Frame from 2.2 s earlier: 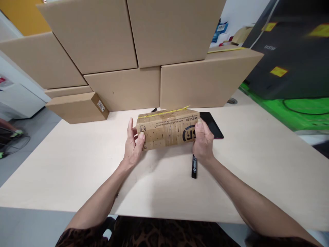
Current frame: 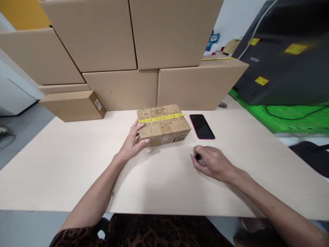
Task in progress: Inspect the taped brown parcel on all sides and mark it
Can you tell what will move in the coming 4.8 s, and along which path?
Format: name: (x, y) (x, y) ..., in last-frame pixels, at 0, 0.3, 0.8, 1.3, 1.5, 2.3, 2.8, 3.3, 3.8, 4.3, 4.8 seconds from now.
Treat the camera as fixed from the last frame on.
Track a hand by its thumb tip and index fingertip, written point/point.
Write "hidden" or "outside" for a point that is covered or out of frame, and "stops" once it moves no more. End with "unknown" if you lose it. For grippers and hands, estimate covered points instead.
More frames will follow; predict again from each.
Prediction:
black marker pen: (198, 157) (205, 138) (165, 123) (183, 170) (183, 170) (179, 172) stops
black smartphone with red edge: (202, 126) (202, 126) (202, 126) (202, 126) (202, 126) (198, 124) (198, 117) (147, 130) (159, 125) (160, 125) (163, 127)
left hand: (147, 141)/(144, 124) (148, 142)/(145, 125) (150, 142)/(147, 125) (150, 142)/(147, 125) (150, 142)/(146, 124) (133, 138)/(132, 119) (134, 142)/(141, 130) (160, 148)/(164, 145) (162, 150)/(165, 146) (162, 149)/(165, 143) (161, 150)/(167, 142)
right hand: (195, 156)/(194, 158) (191, 136)/(190, 135) (165, 122)/(172, 129) (192, 162)/(182, 166) (190, 162)/(179, 162) (194, 130)/(206, 122) (206, 122)/(208, 118) (167, 140)/(168, 129) (167, 143)/(171, 128) (166, 144)/(171, 127) (169, 142)/(175, 126)

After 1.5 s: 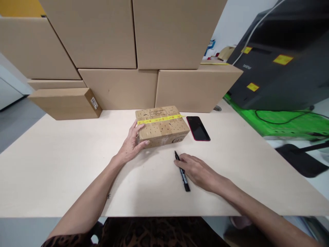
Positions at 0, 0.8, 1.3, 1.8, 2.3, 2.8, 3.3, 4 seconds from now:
black smartphone with red edge: (198, 128) (195, 125) (199, 119) (155, 133) (164, 130) (164, 131) (167, 132) (192, 124)
left hand: (147, 143)/(144, 125) (131, 138)/(130, 119) (132, 142)/(139, 131) (159, 150)/(162, 146) (161, 151)/(162, 148) (161, 150)/(163, 144) (160, 151)/(165, 143) (162, 157)/(168, 144)
right hand: (186, 163)/(176, 163) (190, 132)/(202, 124) (203, 124)/(205, 121) (166, 141)/(167, 130) (166, 145)/(170, 130) (164, 146)/(169, 129) (167, 143)/(173, 127) (194, 121)/(195, 124)

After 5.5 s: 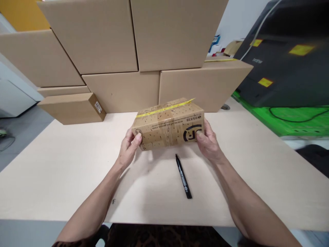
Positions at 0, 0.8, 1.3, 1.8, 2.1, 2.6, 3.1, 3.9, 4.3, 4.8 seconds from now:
brown SF parcel with yellow tape: (169, 125) (166, 126) (171, 128) (170, 131) (166, 135) (160, 146) (162, 146) (159, 138) (171, 137) (179, 129)
left hand: (140, 135)/(139, 122) (132, 128)/(139, 131) (142, 141)/(146, 130) (127, 137)/(134, 125) (140, 145)/(121, 119) (180, 193)/(178, 141) (139, 125)/(135, 106) (177, 179)/(195, 172) (147, 147)/(144, 121) (146, 141)/(146, 123)
right hand: (196, 131)/(192, 116) (179, 160)/(201, 122) (181, 153)/(202, 114) (184, 156)/(204, 116) (174, 162)/(206, 122) (171, 173)/(195, 135) (169, 169)/(191, 138) (173, 164)/(195, 133) (174, 164)/(204, 126) (198, 135)/(202, 115)

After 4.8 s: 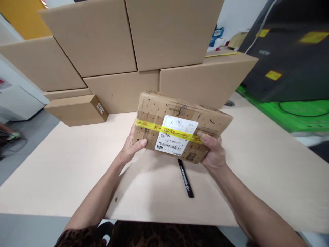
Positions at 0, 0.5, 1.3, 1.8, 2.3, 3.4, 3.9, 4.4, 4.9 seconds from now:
brown SF parcel with yellow tape: (179, 128) (169, 124) (165, 128) (166, 122) (145, 108) (166, 124) (164, 123) (154, 124) (156, 141)
left hand: (146, 141)/(147, 122) (140, 128)/(142, 120) (144, 131)/(140, 119) (149, 139)/(125, 113) (129, 123)/(115, 113) (139, 139)/(132, 116) (129, 132)/(131, 115) unknown
right hand: (198, 134)/(203, 113) (184, 135)/(188, 119) (195, 121)/(177, 122) (189, 129)/(184, 125) (176, 150)/(186, 158) (187, 136)/(181, 121) (180, 148)/(176, 124) (182, 141)/(184, 118) (169, 160)/(173, 148)

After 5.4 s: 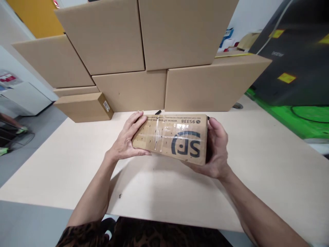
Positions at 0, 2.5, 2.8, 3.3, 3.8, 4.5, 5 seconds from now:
brown SF parcel with yellow tape: (171, 139) (178, 120) (170, 122) (162, 116) (164, 129) (172, 132) (172, 137)
right hand: (181, 162)/(208, 119) (203, 124)/(197, 117) (197, 125)/(189, 124) (193, 129)/(182, 128) (195, 133)/(190, 115) (194, 135)/(195, 116) (192, 139)/(197, 117)

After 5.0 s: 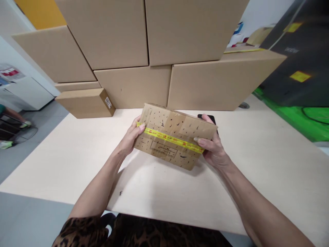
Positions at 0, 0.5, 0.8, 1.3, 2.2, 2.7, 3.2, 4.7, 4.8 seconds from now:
brown SF parcel with yellow tape: (174, 136) (175, 136) (176, 137) (176, 140) (189, 134) (177, 136) (178, 122) (156, 119) (157, 119)
left hand: (145, 125)/(148, 114) (141, 119)/(151, 114) (150, 129)/(149, 117) (151, 129)/(153, 118) (138, 118)/(158, 120) (143, 120)/(158, 123) unknown

